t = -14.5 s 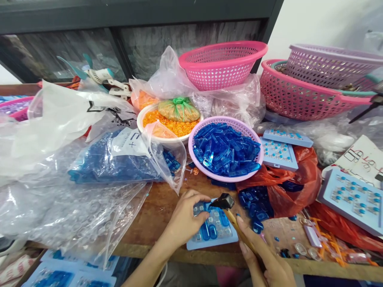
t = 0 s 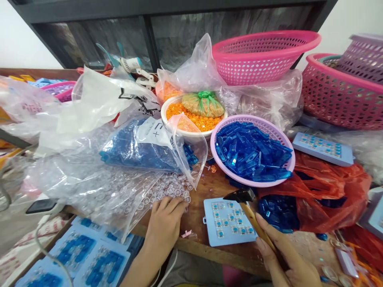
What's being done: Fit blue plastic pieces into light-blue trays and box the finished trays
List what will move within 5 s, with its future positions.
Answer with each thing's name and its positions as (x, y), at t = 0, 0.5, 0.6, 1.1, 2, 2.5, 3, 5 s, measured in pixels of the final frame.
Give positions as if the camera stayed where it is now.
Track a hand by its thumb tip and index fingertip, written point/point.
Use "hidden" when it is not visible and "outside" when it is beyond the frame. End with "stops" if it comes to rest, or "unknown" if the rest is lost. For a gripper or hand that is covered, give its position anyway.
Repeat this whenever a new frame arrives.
small hammer with wooden handle: (253, 217) (253, 218) (249, 219) (254, 218) hidden hidden (240, 223) hidden
left hand: (176, 209)/(187, 207) (193, 213)/(201, 210) (196, 211)/(204, 210) (194, 205)/(199, 202) (213, 207)/(213, 206) (211, 207)/(216, 204) (185, 211)/(191, 209) (223, 212)/(221, 214)

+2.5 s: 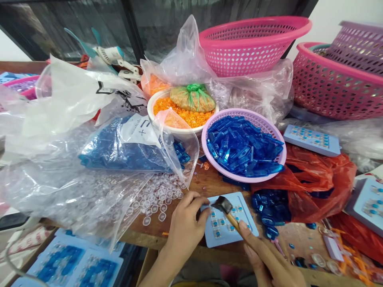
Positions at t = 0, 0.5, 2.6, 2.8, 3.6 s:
left hand: (204, 207)/(209, 204) (177, 214)/(183, 211) (216, 212)/(215, 214) (184, 221)/(188, 215) (177, 207)/(179, 203)

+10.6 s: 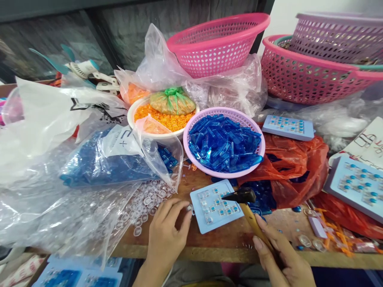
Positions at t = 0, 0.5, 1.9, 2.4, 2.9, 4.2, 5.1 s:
small hammer with wooden handle: (251, 217) (251, 219) (243, 215) (250, 214) (250, 213) (240, 214) hidden
left hand: (188, 209)/(191, 207) (214, 202)/(218, 198) (144, 233)/(149, 229) (169, 213)/(171, 206) (200, 204)/(205, 199) (166, 197)/(166, 194) (211, 210)/(217, 207)
right hand: (257, 243)/(255, 219) (256, 241)/(253, 219) (251, 240)/(246, 217) (258, 241)/(255, 217) (256, 239)/(252, 217) (252, 237)/(243, 214) unknown

